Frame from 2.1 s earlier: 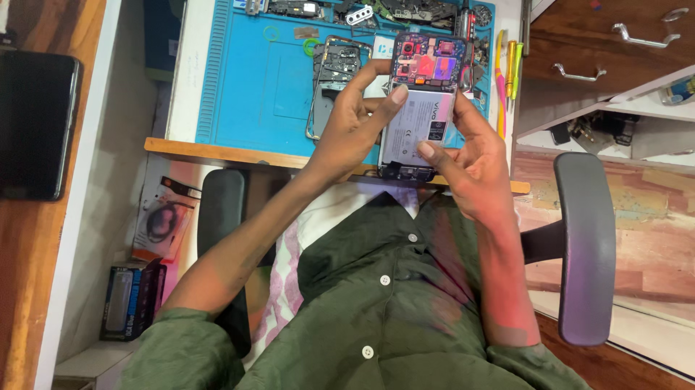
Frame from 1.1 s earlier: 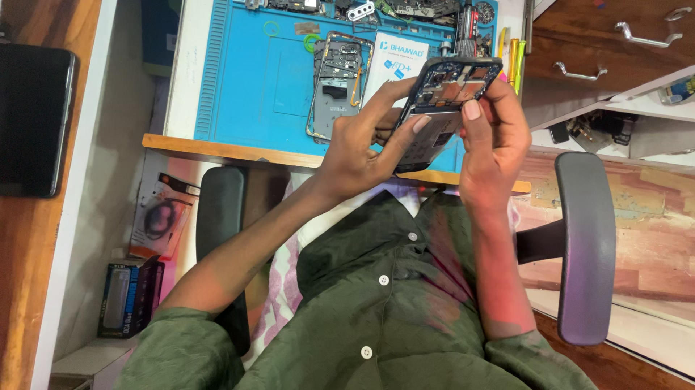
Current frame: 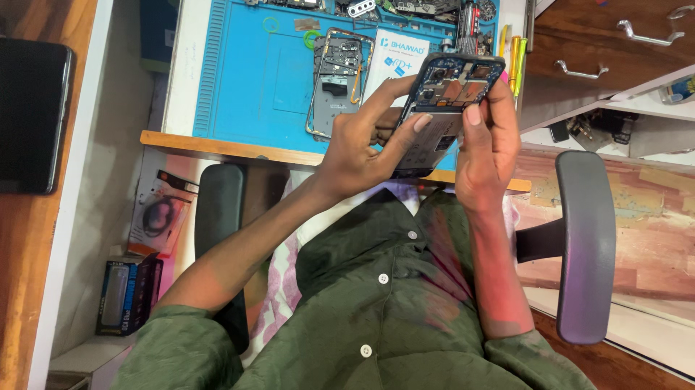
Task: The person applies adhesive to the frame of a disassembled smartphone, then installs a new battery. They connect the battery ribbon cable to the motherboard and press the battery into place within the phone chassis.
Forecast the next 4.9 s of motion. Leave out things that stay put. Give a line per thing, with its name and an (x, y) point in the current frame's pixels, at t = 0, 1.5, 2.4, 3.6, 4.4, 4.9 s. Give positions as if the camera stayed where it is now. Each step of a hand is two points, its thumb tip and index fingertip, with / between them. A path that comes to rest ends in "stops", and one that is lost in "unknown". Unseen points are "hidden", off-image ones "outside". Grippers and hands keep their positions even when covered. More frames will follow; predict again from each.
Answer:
opened smartphone with exposed battery: (442, 113) (427, 107) (439, 117) (388, 107) (376, 101) (371, 105)
left hand: (423, 122)/(421, 77) (409, 97)/(406, 62) (426, 120)/(418, 74) (408, 93)/(361, 38) (407, 94)/(352, 34) (408, 97)/(357, 40)
right hand: (473, 113)/(479, 69) (468, 114)/(456, 95) (450, 128)/(466, 101) (427, 120)/(419, 82) (419, 123)/(399, 125) (470, 101)/(458, 104)

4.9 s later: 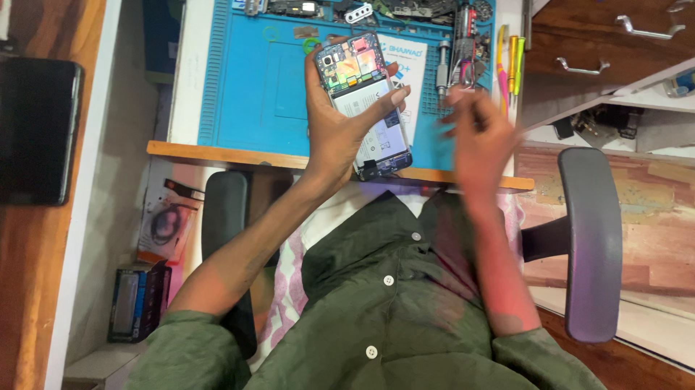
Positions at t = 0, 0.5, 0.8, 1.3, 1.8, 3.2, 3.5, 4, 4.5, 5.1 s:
opened smartphone with exposed battery: (364, 106) (362, 99) (343, 82) (341, 83) (345, 83) (374, 104) (377, 105) (378, 105) (380, 111) (379, 113)
small flat dark pry blade: (481, 75) (481, 71) (481, 70) hidden hidden (394, 88) (395, 88) (396, 90) (395, 98) (399, 107)
left hand: (400, 97)/(347, 42) (379, 82)/(345, 57) (358, 70)/(338, 36) (363, 74)/(352, 34) (375, 83)/(347, 16) (392, 123)/(368, 41) (392, 127)/(371, 40) (395, 124)/(373, 39) (397, 131)/(372, 46) (397, 133)/(373, 48)
right hand: (462, 99)/(451, 102) (485, 81)/(494, 66) (477, 82)/(493, 67) (473, 80)/(491, 67) (527, 51)/(529, 53) (404, 98)/(414, 86) (403, 100)/(412, 91) (403, 104)/(410, 96) (405, 113)/(411, 108) (407, 121)/(415, 114)

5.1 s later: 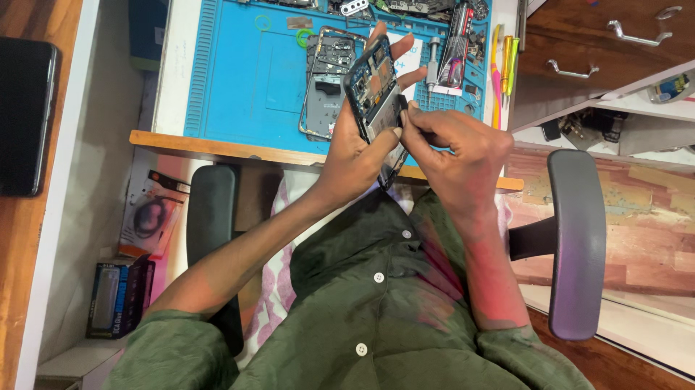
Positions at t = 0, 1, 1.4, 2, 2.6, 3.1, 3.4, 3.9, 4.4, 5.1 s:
opened smartphone with exposed battery: (379, 109) (377, 109) (374, 106) (384, 109) (383, 112) (350, 104) (359, 112) (404, 143) (385, 120) (353, 107)
small flat dark pry blade: (402, 103) (401, 112) (444, 85) (431, 84) (425, 79) (485, 65) (470, 75) (452, 85) stops
left hand: (396, 130)/(375, 44) (397, 130)/(370, 41) (392, 131)/(371, 32) (397, 136)/(391, 48) (396, 140)/(388, 37) (368, 94)/(357, 53) (383, 103)/(366, 54) (436, 152)/(442, 103) (404, 107)/(397, 63) (374, 125)/(355, 54)
right hand: (407, 119)/(415, 112) (406, 123)/(414, 113) (439, 94)/(425, 81) (416, 101)/(421, 92) (415, 98)/(419, 92) (489, 74)/(500, 59) (471, 78)/(479, 66) (322, 28)/(326, 8) (303, 0)/outside (406, 85)/(416, 68)

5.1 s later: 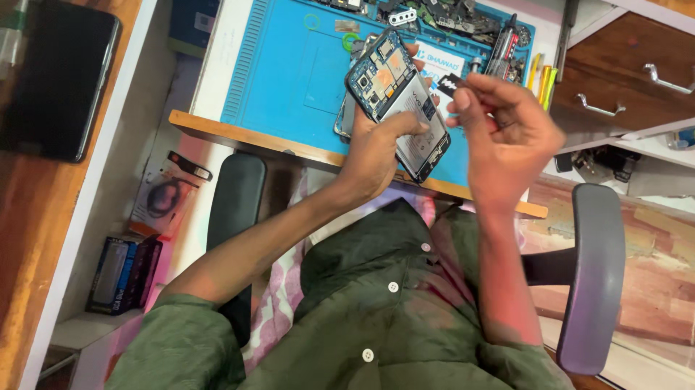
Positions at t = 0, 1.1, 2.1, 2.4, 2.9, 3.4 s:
slotted razor blade: (450, 85) (426, 93) (423, 96) (423, 99) (426, 104) (423, 109)
left hand: (417, 126)/(407, 54) (416, 132)/(414, 69) (416, 134)/(412, 73) (417, 133)/(409, 68) (415, 138)/(414, 80) (414, 133)/(409, 73)
right hand: (462, 89)/(473, 73) (430, 107)/(442, 100) (423, 119)/(432, 109) (423, 123)/(434, 112) (425, 126)/(437, 118) (425, 127)/(437, 120)

